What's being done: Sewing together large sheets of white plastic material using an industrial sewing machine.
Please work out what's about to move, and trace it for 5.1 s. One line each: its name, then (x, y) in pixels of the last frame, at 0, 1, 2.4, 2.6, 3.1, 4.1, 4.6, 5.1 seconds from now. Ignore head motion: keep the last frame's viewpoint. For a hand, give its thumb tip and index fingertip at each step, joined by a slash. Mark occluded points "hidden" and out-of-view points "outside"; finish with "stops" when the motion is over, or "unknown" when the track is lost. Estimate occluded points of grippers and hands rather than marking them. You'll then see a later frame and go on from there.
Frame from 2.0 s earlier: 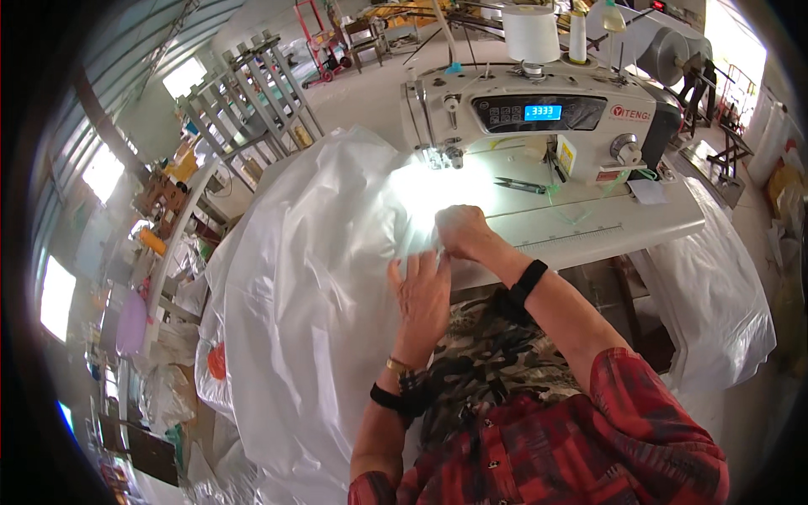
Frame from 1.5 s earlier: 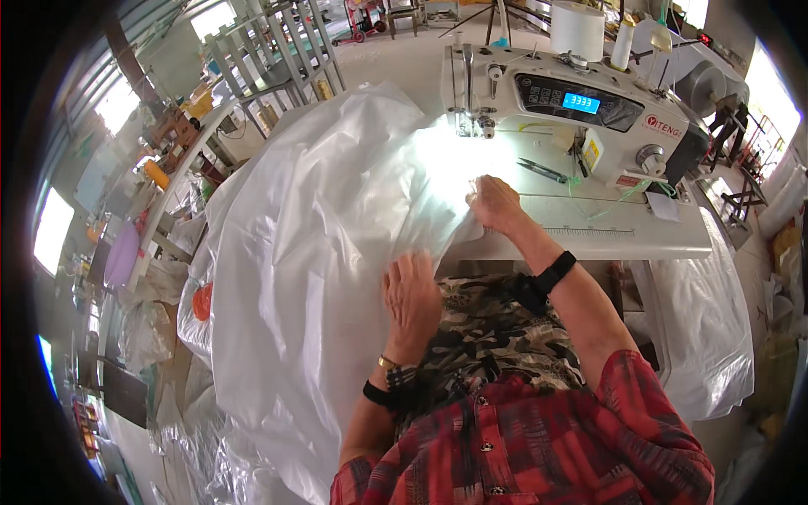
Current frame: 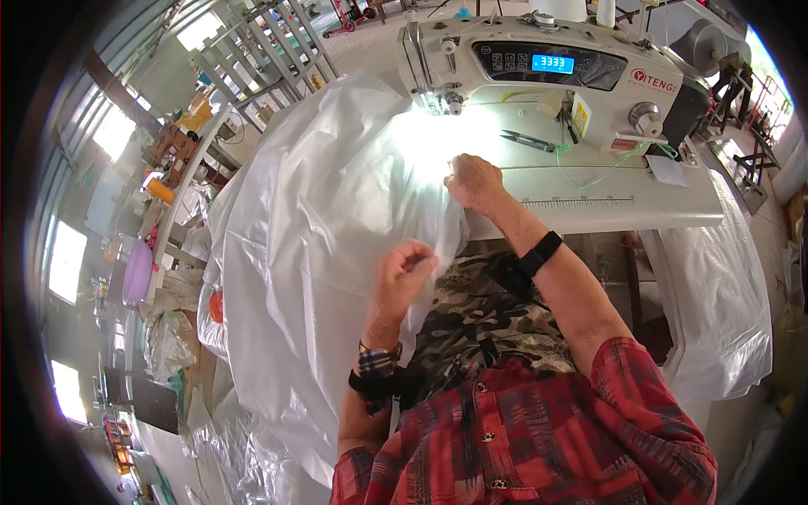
large white plastic sheet: (326, 252) (321, 261) (313, 250) (310, 246) (309, 247) (305, 242) (310, 241) (312, 235)
left hand: (432, 255)/(430, 250) (463, 231)/(460, 226) (453, 255)/(454, 249) (442, 237)/(445, 232) (435, 199)/(437, 197) (444, 205)/(448, 193) (452, 195)/(450, 191) (446, 201)/(449, 194)
right hand: (448, 177)/(457, 177) (452, 178)/(461, 176) (465, 212)/(467, 210) (455, 203)/(456, 201) (451, 168)/(455, 168) (466, 170)/(449, 168) (459, 171)/(450, 174) (470, 186)/(455, 179)

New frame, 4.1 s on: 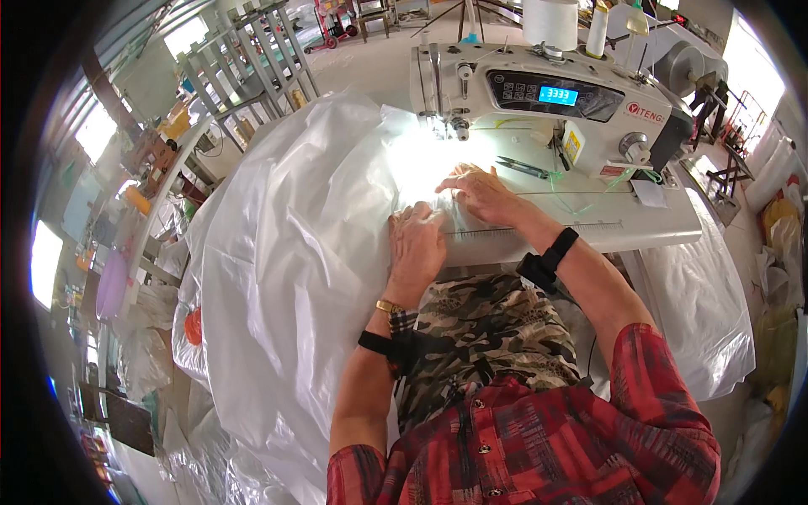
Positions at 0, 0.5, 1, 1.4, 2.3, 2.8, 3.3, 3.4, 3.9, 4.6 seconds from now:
large white plastic sheet: (297, 265) (302, 264) (305, 258) (304, 245) (337, 250) (321, 252) (311, 283) (310, 274) (286, 268) (270, 285)
left hand: (441, 230)/(445, 218) (449, 220)/(446, 216) (443, 226)/(446, 219) (430, 204)/(435, 199) (351, 166)/(352, 152) (301, 208)/(296, 214) (209, 291)/(194, 278) (225, 284)/(207, 264) (442, 395)/(438, 371) (312, 455)/(293, 441)
right hand: (461, 196)/(444, 193) (455, 196)/(445, 199) (465, 211)/(450, 204) (461, 211)/(447, 199) (452, 199)/(454, 195) (440, 196)/(429, 187) (464, 219)/(457, 204) (457, 285)/(451, 268) (326, 289)/(322, 288) (342, 316)/(356, 285)

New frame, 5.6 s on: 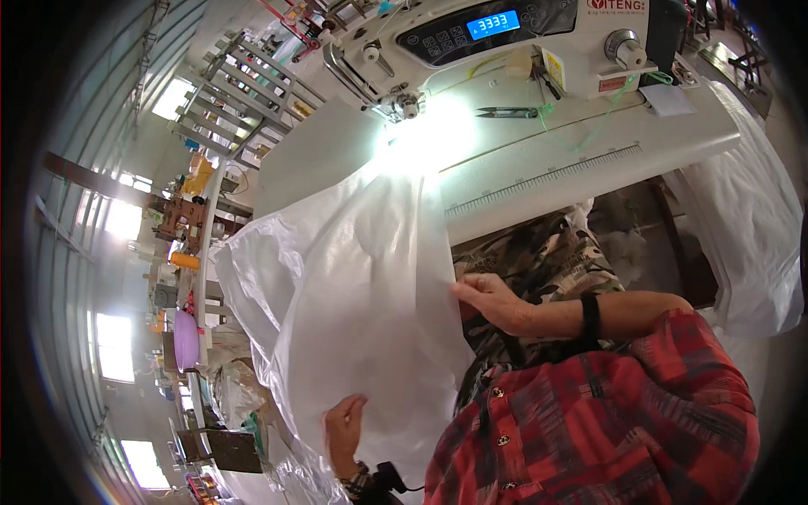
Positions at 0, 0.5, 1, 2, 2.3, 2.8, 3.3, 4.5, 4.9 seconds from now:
left hand: (357, 406)/(356, 399) (413, 323)/(378, 302) (328, 370)/(330, 358) (242, 334)/(244, 308) (231, 321)/(236, 305) (373, 345)/(378, 329) (436, 322)/(427, 306) (381, 276)/(387, 287) (365, 274)/(372, 284)
right hand: (453, 288)/(445, 297) (501, 295)/(512, 298) (469, 299)/(461, 289) (325, 220)/(308, 226) (333, 276)/(322, 284) (421, 332)/(426, 341) (443, 400)/(441, 390) (440, 243)/(448, 233) (452, 331)/(448, 339)

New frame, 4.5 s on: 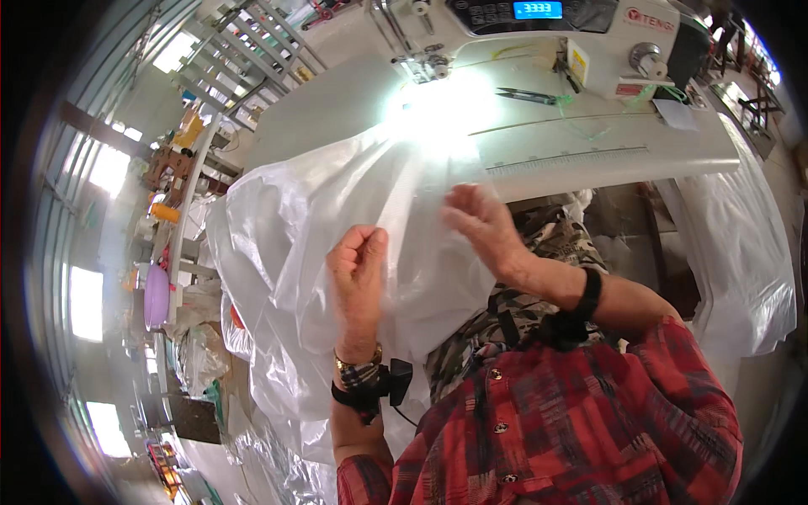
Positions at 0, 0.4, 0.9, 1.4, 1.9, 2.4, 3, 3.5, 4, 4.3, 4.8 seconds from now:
left hand: (383, 230)/(387, 244) (365, 228)/(370, 240) (369, 225)/(372, 236) (417, 253)/(417, 260) (421, 263)/(423, 266) (408, 255)/(412, 261) (410, 247)/(409, 253) (456, 269)/(456, 268) (429, 265)/(439, 270) (398, 251)/(399, 261) (414, 245)/(418, 255)
right hand: (445, 208)/(452, 202) (451, 297)/(445, 306) (457, 200)/(443, 182) (449, 293)/(459, 278) (425, 301)/(434, 288) (465, 233)/(461, 248) (457, 243)/(462, 241) (472, 262)/(486, 260) (443, 313)/(441, 296) (453, 245)/(451, 212) (414, 292)/(415, 291)

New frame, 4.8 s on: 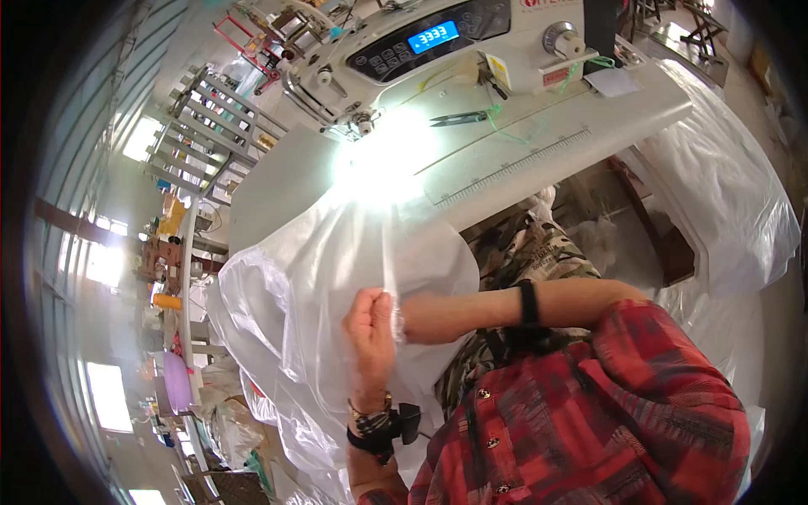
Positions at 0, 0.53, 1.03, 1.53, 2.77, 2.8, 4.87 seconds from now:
left hand: (383, 295)/(391, 302) (429, 297)/(428, 298) (438, 296)/(437, 300) (408, 277)/(401, 283) (407, 174)/(392, 184) (405, 174)/(391, 184) (396, 190)/(387, 180)
right hand: (403, 333)/(405, 332) (460, 283)/(470, 281) (449, 326)/(454, 316) (427, 240)/(418, 233) (431, 246)/(421, 242) (432, 246)/(421, 242) (398, 159)/(393, 156)

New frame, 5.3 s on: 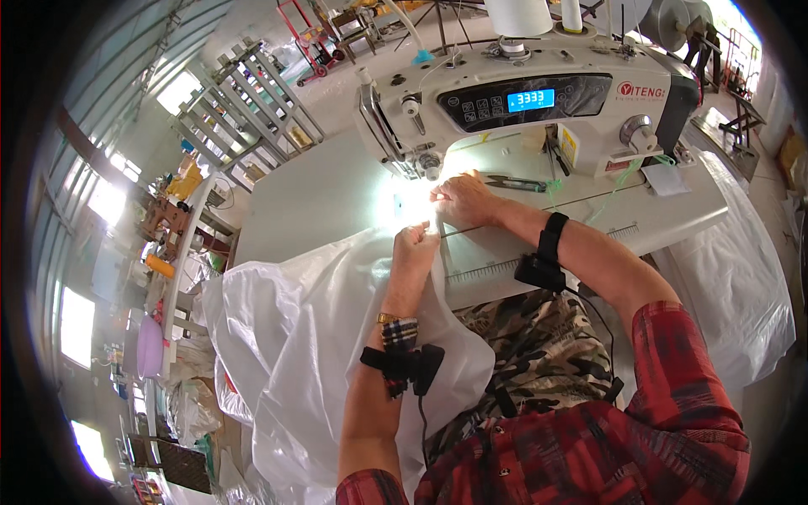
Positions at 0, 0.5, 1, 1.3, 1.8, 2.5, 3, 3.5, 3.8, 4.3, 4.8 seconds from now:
large white plastic sheet: (331, 343) (336, 344) (332, 344) (329, 343) (334, 335) (339, 346) (350, 366) (353, 363) (348, 359) (353, 375) (346, 367)
left hand: (437, 235)/(430, 223) (433, 236)/(426, 222) (432, 224)/(430, 225) (434, 232)/(428, 232) (434, 223)/(427, 219) (423, 235)/(421, 233) (427, 423)/(405, 411) (414, 419)/(400, 416) (399, 465)/(399, 459) (423, 428)/(407, 417) (415, 400)/(417, 399)
right hand: (437, 208)/(434, 203) (438, 213)/(435, 204) (450, 224)/(447, 219) (447, 226)/(440, 215) (446, 222)/(448, 220) (473, 287)/(464, 271) (469, 376)/(474, 370) (497, 360)/(509, 346) (452, 370)/(453, 356) (429, 462)/(424, 443) (488, 353)/(494, 328)

